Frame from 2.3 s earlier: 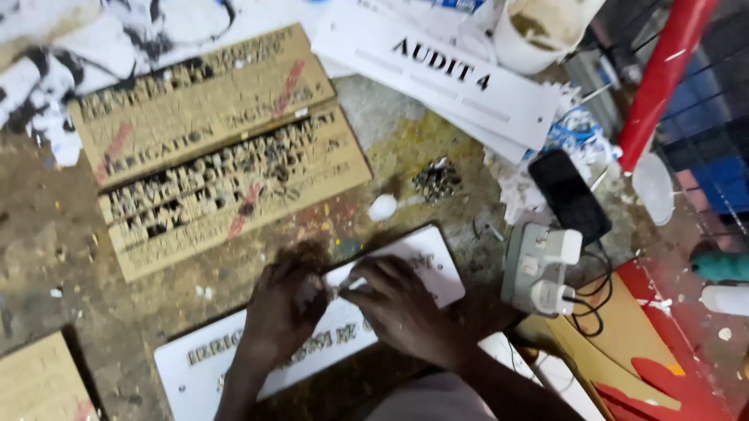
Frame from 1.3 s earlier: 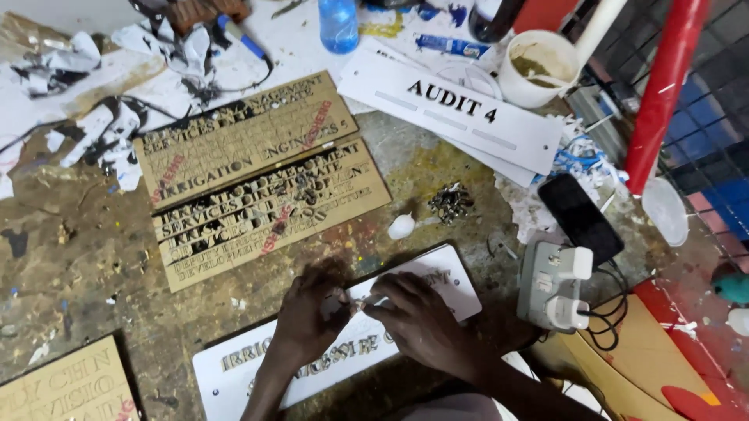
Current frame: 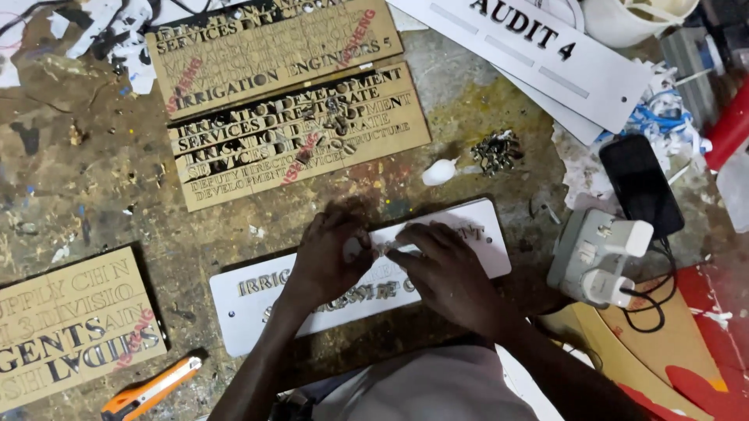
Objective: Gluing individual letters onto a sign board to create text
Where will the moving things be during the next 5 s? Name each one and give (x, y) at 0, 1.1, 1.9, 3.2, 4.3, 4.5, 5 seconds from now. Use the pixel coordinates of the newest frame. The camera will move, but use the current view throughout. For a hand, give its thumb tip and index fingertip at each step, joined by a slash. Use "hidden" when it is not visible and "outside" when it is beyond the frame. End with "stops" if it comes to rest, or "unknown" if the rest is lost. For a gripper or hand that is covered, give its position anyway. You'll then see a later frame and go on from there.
white glue bottle with nozzle: (439, 173) (439, 173) (439, 173) (450, 188) (477, 200) (485, 203) (454, 245)
small cut-out letter A: hidden hidden (422, 263) (422, 263) hidden hidden (397, 244)
left hand: (373, 254)/(365, 249) (372, 249)/(364, 242) (410, 252)/(420, 234) (387, 274)/(387, 244) (421, 267)/(424, 258) (419, 265)/(419, 257) (402, 250)/(396, 239)
right hand: (408, 266)/(391, 260) (415, 258)/(397, 247) (431, 194)/(448, 157) (448, 200)/(472, 207) (466, 212)/(481, 197) (475, 217)/(485, 201) (440, 262)/(446, 234)

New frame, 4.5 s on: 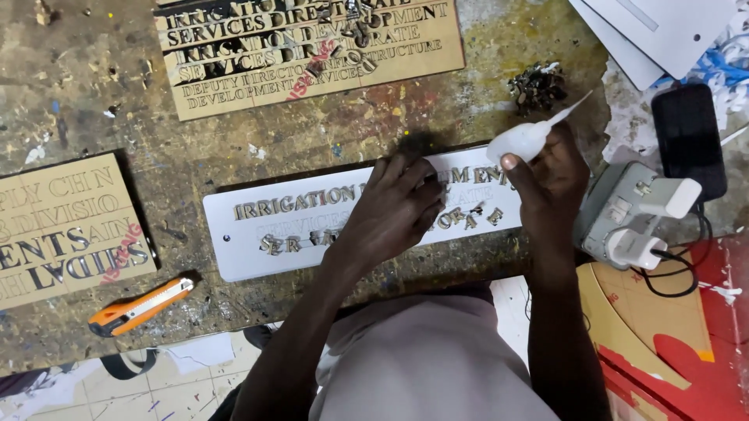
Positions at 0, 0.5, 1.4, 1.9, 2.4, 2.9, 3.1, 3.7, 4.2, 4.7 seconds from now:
white glue bottle with nozzle: (522, 141) (480, 186) (474, 187) (503, 167) (507, 164) (498, 173) (496, 175) (492, 178) stops
small cut-out letter A: hidden (419, 176) (416, 187) (364, 184) (387, 184) (381, 187) (381, 186) stops
left hand: (435, 207)/(437, 198) (424, 184)/(419, 171) (404, 200)/(406, 185) (370, 202)/(374, 188) (390, 201)/(391, 182) (382, 206)/(387, 185) (378, 206)/(384, 183) (381, 209)/(389, 183) stops
right hand: (509, 156)/(521, 140) (461, 203)/(471, 174) (448, 186)/(463, 163) (493, 179)/(523, 152) (512, 170)/(516, 153) (499, 174)/(502, 163) (495, 177)/(499, 164) (489, 182)/(497, 166) stops

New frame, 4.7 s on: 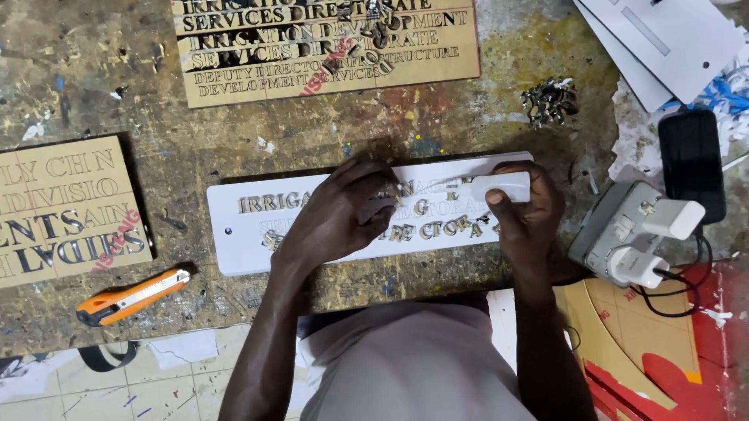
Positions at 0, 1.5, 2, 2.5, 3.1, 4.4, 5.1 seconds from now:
white glue bottle with nozzle: (500, 188) (507, 185) (511, 186) (526, 184) (509, 135) (486, 100) (486, 100)
small cut-out letter A: (397, 187) (399, 187) (399, 188) (397, 188) (389, 184) (423, 177) (419, 182)
left hand: (393, 213)/(400, 188) (390, 209)/(397, 185) (391, 209)/(398, 185) (393, 204)/(400, 184) (384, 202)/(392, 184) (413, 187)/(408, 172) (410, 181)/(413, 166)
right hand: (493, 193)/(501, 178) (505, 185)/(512, 175) (508, 186)/(513, 176) (523, 188)/(526, 169) (489, 153)/(521, 117) (434, 187)/(428, 172) (428, 191)/(421, 179)

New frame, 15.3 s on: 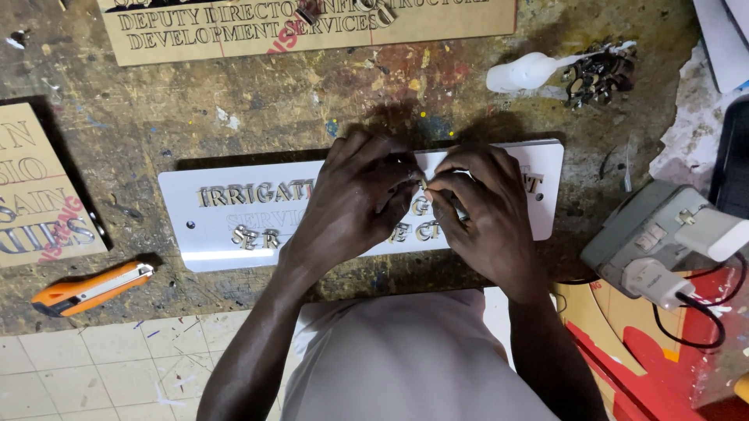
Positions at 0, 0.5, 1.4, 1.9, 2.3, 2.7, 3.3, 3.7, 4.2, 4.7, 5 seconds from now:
left hand: (410, 190)/(416, 182) (412, 190)/(418, 181) (413, 187)/(419, 177) (409, 190)/(422, 177) (411, 189)/(419, 177) (413, 185)/(420, 176) (411, 190)/(417, 178) (409, 187)/(416, 176) (413, 176)/(420, 159) (415, 175)/(419, 166) (417, 173)/(420, 174)

